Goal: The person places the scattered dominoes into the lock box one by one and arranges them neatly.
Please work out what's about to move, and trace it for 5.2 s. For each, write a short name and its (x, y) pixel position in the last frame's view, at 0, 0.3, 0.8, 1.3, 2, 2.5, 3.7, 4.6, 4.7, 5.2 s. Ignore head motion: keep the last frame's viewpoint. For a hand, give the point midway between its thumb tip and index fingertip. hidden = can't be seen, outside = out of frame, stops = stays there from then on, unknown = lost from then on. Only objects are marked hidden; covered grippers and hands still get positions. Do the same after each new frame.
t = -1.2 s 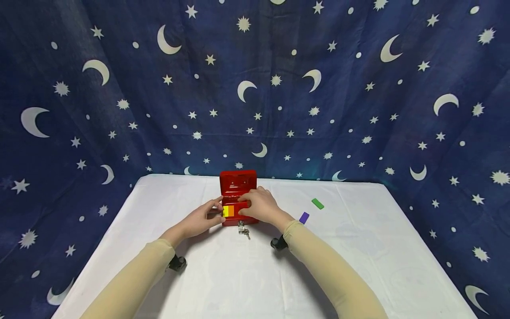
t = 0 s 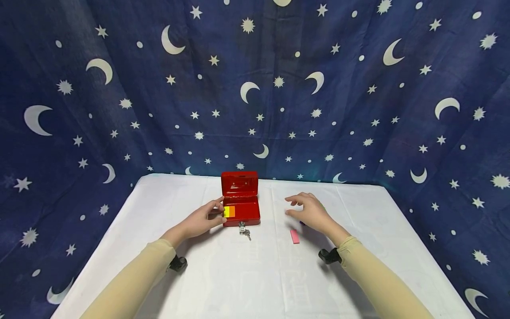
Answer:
right hand: (287, 207) (296, 211) (306, 221) (311, 222) stops

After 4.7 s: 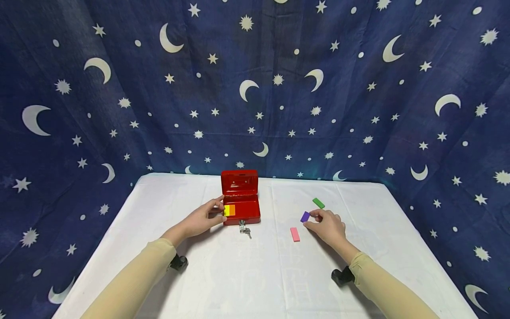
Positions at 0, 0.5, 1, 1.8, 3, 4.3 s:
purple domino: (305, 217) (305, 216) (305, 217) (302, 209) (268, 203) (245, 205)
right hand: (310, 221) (310, 220) (310, 220) (307, 211) (272, 205) (248, 207)

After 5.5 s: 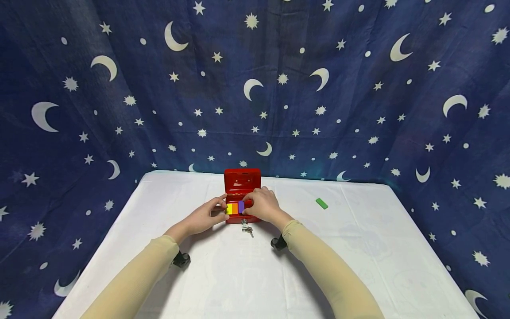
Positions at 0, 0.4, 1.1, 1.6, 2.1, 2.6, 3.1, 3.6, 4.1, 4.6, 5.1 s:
right hand: (245, 208) (245, 209) (245, 210) (245, 209) (244, 210) (244, 210) (244, 210) (245, 208) (263, 205) (290, 202) (303, 216)

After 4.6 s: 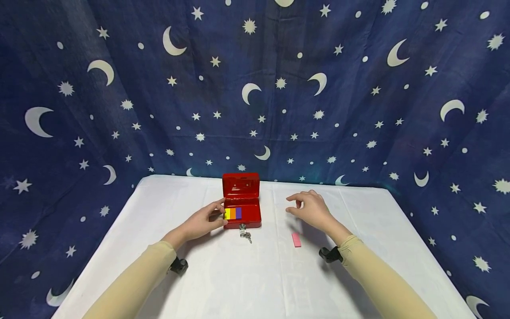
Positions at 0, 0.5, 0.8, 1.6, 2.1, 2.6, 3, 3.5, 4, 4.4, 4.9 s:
right hand: (289, 206) (302, 221) (302, 233) (300, 241) stops

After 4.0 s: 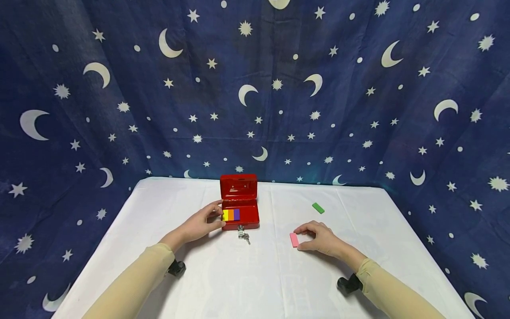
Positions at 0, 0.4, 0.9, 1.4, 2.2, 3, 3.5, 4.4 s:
pink domino: (294, 240) (294, 240) (294, 240) (294, 240) (291, 235) (274, 215) (262, 209) (249, 207)
right hand: (298, 242) (298, 241) (298, 242) (297, 242) (296, 237) (278, 217) (267, 210) (252, 209)

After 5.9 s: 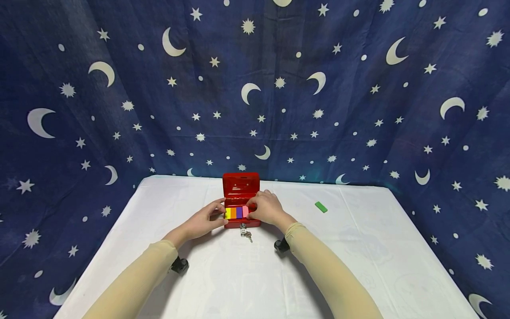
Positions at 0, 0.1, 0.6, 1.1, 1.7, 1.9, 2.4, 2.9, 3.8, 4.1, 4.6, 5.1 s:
right hand: (249, 214) (249, 214) (249, 214) (249, 214) (248, 215) (248, 215) (248, 216) (247, 217) (255, 214) (263, 213) (279, 212) (306, 207)

